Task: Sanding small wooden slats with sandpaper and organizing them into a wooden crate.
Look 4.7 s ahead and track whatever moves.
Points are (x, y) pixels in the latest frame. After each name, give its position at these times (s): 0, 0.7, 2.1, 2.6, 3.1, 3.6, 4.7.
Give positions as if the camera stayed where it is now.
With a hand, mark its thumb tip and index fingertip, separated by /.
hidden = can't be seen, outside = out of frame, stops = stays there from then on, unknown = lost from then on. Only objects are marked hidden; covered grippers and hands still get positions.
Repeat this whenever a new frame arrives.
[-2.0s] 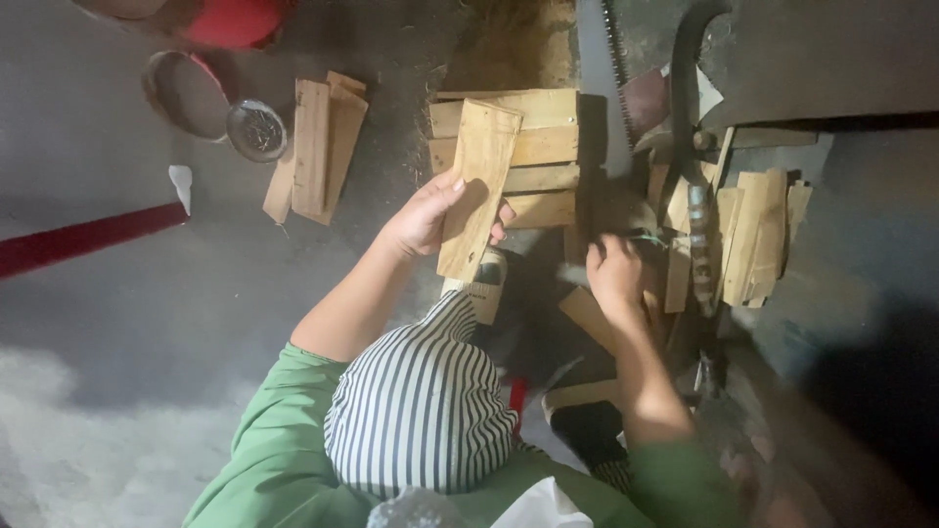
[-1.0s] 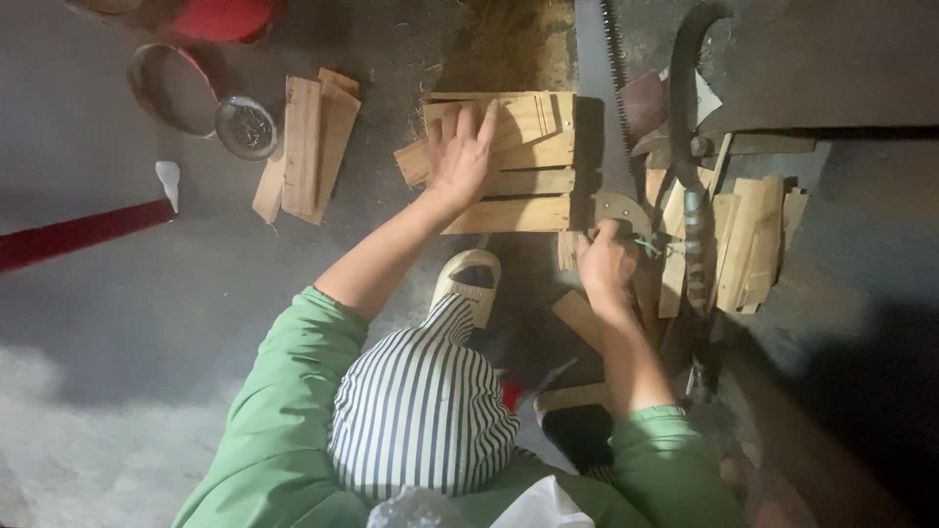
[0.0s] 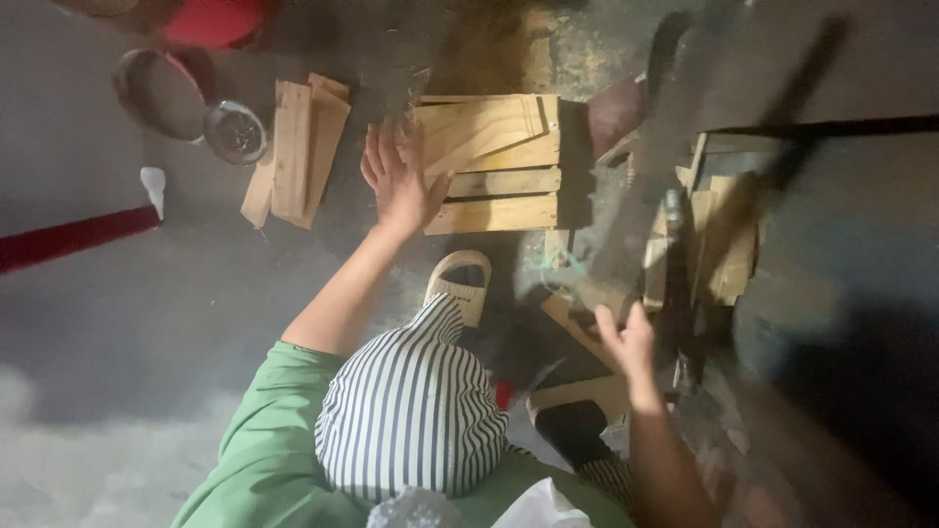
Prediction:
hand saw with wooden handle: (650, 176) (552, 191) (570, 181) (563, 176) (559, 181) (550, 186) (585, 166)
left hand: (450, 179)/(422, 125) (481, 164)/(505, 104) (504, 147)/(510, 107) (502, 153)/(510, 121) (497, 154)/(511, 131) (486, 149)/(514, 112) (481, 151)/(515, 106)
right hand: (601, 310)/(623, 312) (577, 331)/(596, 298) (570, 330)/(582, 298) (566, 333)/(578, 300) (565, 328)/(577, 294) stops

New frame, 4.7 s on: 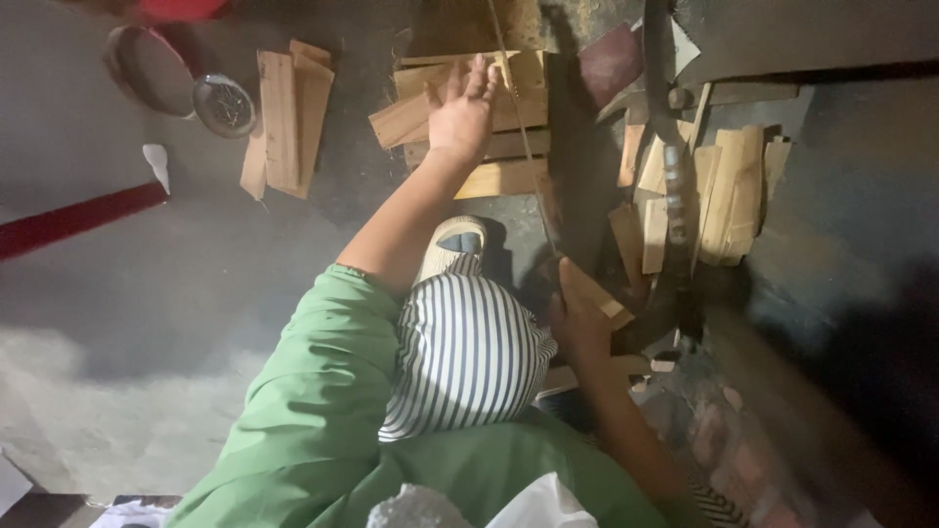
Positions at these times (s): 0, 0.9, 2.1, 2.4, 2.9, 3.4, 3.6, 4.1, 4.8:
light wooden slat with saw cuts: (442, 104) (441, 105) (448, 103) (448, 103) (448, 102) (453, 104) (453, 93) (508, 168) (507, 184)
hand saw with wooden handle: (525, 142) (519, 135) (528, 129) (526, 128) (528, 135) (600, 109) (611, 118) (605, 124) (607, 127)
left hand: (460, 118)/(494, 68) (470, 115)/(494, 71) (483, 115)/(498, 78) (478, 116)/(500, 72) (478, 115)/(497, 73) (469, 114)/(500, 73) (485, 102)/(502, 73) (490, 127)/(530, 87) (474, 161)/(535, 122)
right hand: (554, 295)/(568, 259) (543, 270)/(545, 252) (553, 279)/(566, 242) (550, 281)/(565, 243) (556, 282)/(571, 243) (598, 262)/(619, 232) (602, 248)/(625, 218) (575, 257)/(603, 218) (570, 254)/(599, 220)

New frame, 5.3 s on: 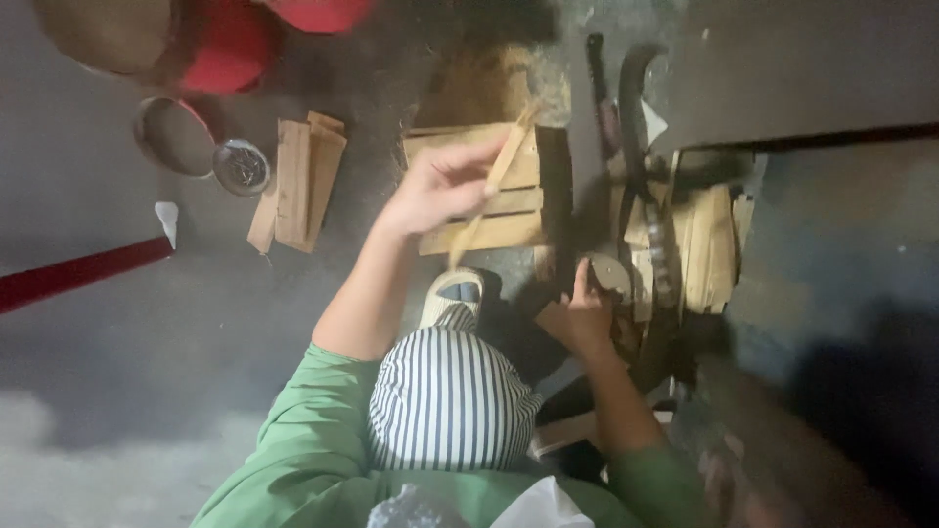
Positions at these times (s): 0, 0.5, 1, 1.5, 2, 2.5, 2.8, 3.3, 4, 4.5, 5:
light wooden slat with saw cuts: (491, 182) (450, 167) (447, 164) (447, 163) (447, 162) (447, 161) (446, 162) (443, 157) (444, 156) (444, 161) (443, 163)
hand saw with wooden handle: (591, 179) (587, 177) (587, 169) (611, 186) (518, 203) (525, 199) (522, 197) (519, 186) (518, 185) (512, 174) (510, 182)
left hand: (492, 192)/(506, 147) (478, 173)/(491, 154) (478, 176)/(487, 148) (469, 171)/(487, 140) (479, 174)/(489, 142) (479, 174)/(484, 138) (483, 180)/(484, 172) (481, 174)/(492, 144) stops
right hand: (563, 303)/(587, 268) (562, 303)/(586, 264) (567, 293)/(602, 261) (594, 302)/(615, 287) (545, 347)/(557, 315) (546, 345)/(559, 316) (544, 342)/(557, 315) (539, 322)/(548, 294) (538, 321)/(549, 292) (532, 302)/(542, 268) (529, 309)/(539, 277)

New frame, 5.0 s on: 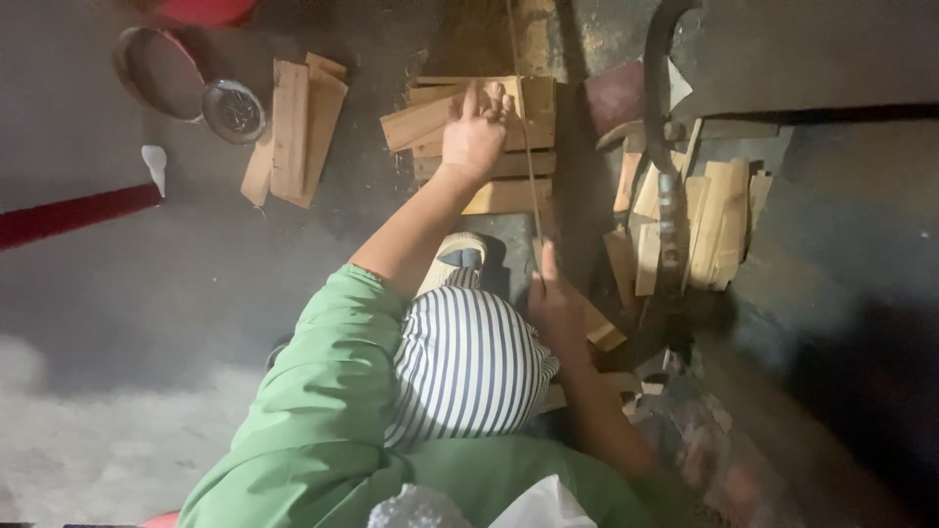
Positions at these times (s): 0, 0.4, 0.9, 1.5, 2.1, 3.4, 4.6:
hand saw with wooden handle: (527, 141) (527, 133) (529, 140) (528, 136) (527, 169) (570, 153) (560, 157)
right hand: (538, 277)/(551, 244) (542, 265)/(542, 252) (538, 281)/(550, 252) (535, 273)/(550, 237) (538, 300)/(545, 286) (569, 296)/(589, 270) (565, 300)/(582, 272)

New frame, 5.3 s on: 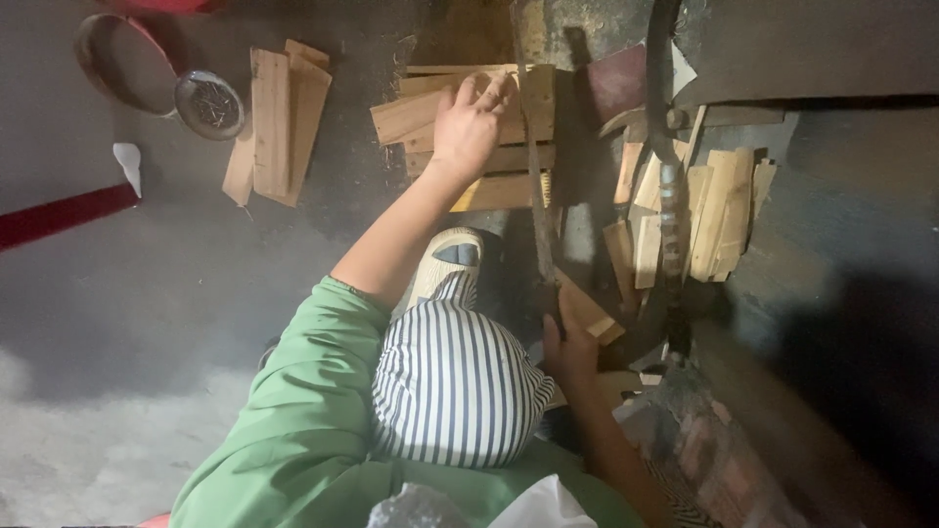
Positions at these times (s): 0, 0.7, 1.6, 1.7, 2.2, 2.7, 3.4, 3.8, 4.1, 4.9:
light wooden slat with saw cuts: (446, 107) (448, 104) (448, 102) (448, 108) (451, 106) (446, 108) (452, 101) (452, 101) (457, 107) (491, 172)
hand saw with wooden handle: (533, 157) (531, 157) (530, 154) (531, 146) (531, 149) (528, 164) (536, 156) (541, 153) (656, 149) (645, 108)
left hand: (493, 119)/(508, 96) (488, 124)/(503, 80) (491, 122)/(508, 83) (490, 125)/(506, 86) (492, 123)/(507, 89) (489, 127)/(505, 89) (483, 121)/(510, 83) (494, 121)/(511, 86) (491, 129)/(493, 57) (523, 188)/(529, 170)
right hand: (550, 320)/(568, 290) (545, 322)/(560, 294) (530, 310)/(552, 274) (536, 287)/(552, 256) (533, 288)/(545, 260) (536, 297)/(544, 274) (544, 306)/(561, 275) (548, 306)/(564, 275) (593, 295)/(621, 272) (614, 228)/(622, 201)

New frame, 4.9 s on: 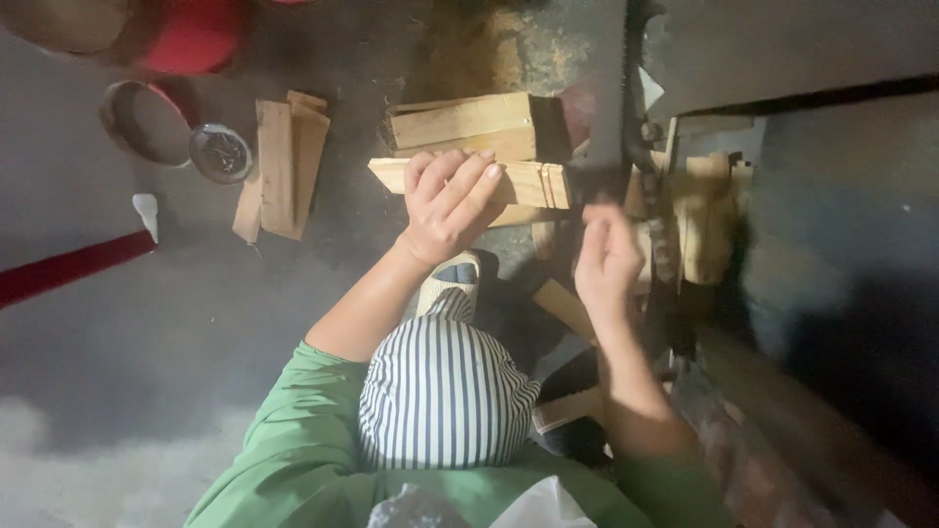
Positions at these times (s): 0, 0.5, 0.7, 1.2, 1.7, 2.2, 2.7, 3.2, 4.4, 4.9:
light wooden slat with saw cuts: (469, 180) (506, 203) (510, 202) (497, 221) (501, 214) (506, 222) (490, 204) (504, 201) (488, 266) (495, 262)
hand saw with wooden handle: (607, 117) (606, 101) (608, 100) (590, 120) (592, 101) (591, 104) (593, 106) (597, 106) (582, 111) (580, 105)
left hand: (501, 194)/(503, 175) (453, 190)/(462, 166) (446, 208)/(457, 204) (497, 241)/(482, 205) (447, 276)/(524, 279) (463, 274)/(507, 250) (429, 205)/(439, 192) (444, 205)/(452, 203) (510, 295)/(533, 216) (494, 299)/(531, 226)
right hand: (593, 228)/(598, 203) (624, 153)/(581, 182) (628, 147)/(573, 181) (645, 255)/(557, 178) (564, 184)/(577, 126) (575, 184)/(560, 139) (584, 137)/(554, 161) (602, 140)/(574, 173) (565, 160)/(536, 209) (549, 157)/(540, 220)

